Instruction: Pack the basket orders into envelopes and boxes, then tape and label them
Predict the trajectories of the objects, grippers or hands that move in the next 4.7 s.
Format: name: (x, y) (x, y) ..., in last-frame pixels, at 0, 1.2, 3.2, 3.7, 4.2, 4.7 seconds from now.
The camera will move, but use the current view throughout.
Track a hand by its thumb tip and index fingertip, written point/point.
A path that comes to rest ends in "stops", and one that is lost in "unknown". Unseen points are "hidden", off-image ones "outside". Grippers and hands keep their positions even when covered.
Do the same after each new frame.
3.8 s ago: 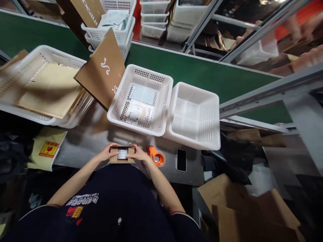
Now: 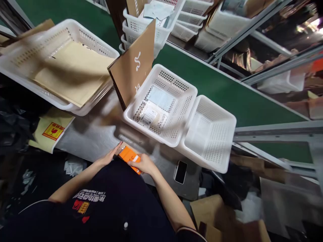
small brown cardboard box: (118, 152) (120, 148) (124, 154) (133, 169) stops
orange tape dispenser: (130, 157) (145, 170) (166, 182) stops
white shipping label: (149, 114) (149, 114) (149, 114) (140, 147) (141, 161) (141, 169)
left hand: (116, 144)/(122, 141) (122, 161)/(130, 153) (134, 142)/(135, 141) (148, 154)/(144, 150) (144, 161)/(141, 157) (146, 172)/(138, 170)
right hand: (129, 163)/(133, 164) (138, 171)/(144, 171) (146, 131)/(147, 128) (163, 158)/(161, 147) (150, 159)/(149, 163) (147, 170)/(146, 174)

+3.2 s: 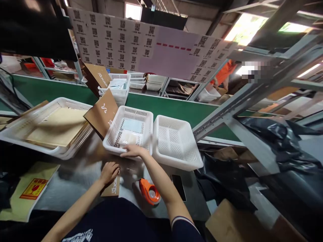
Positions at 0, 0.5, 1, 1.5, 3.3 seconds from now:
white shipping label: (126, 141) (125, 171) (129, 185) (130, 193) (111, 181)
left hand: (118, 169)/(120, 168) (123, 166)/(121, 166) (119, 170)/(119, 172) (123, 180)/(118, 183) (103, 191)/(102, 195)
right hand: (120, 151)/(122, 148) (134, 164)/(131, 157) (127, 170)/(127, 175) (126, 181)/(127, 185) unknown

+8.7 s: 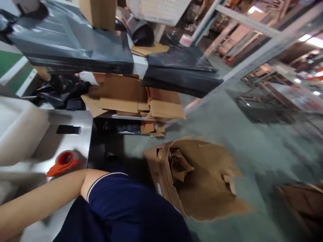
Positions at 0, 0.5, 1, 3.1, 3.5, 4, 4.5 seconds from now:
orange tape dispenser: (64, 163) (64, 163) (64, 163) (64, 163) (65, 163) outside outside

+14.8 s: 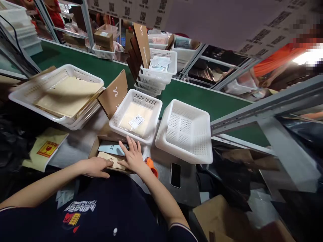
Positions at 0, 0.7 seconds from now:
left hand: (108, 177)/(113, 168) (142, 134)/(140, 132)
right hand: (121, 159)/(121, 141) (109, 158)/(116, 156)

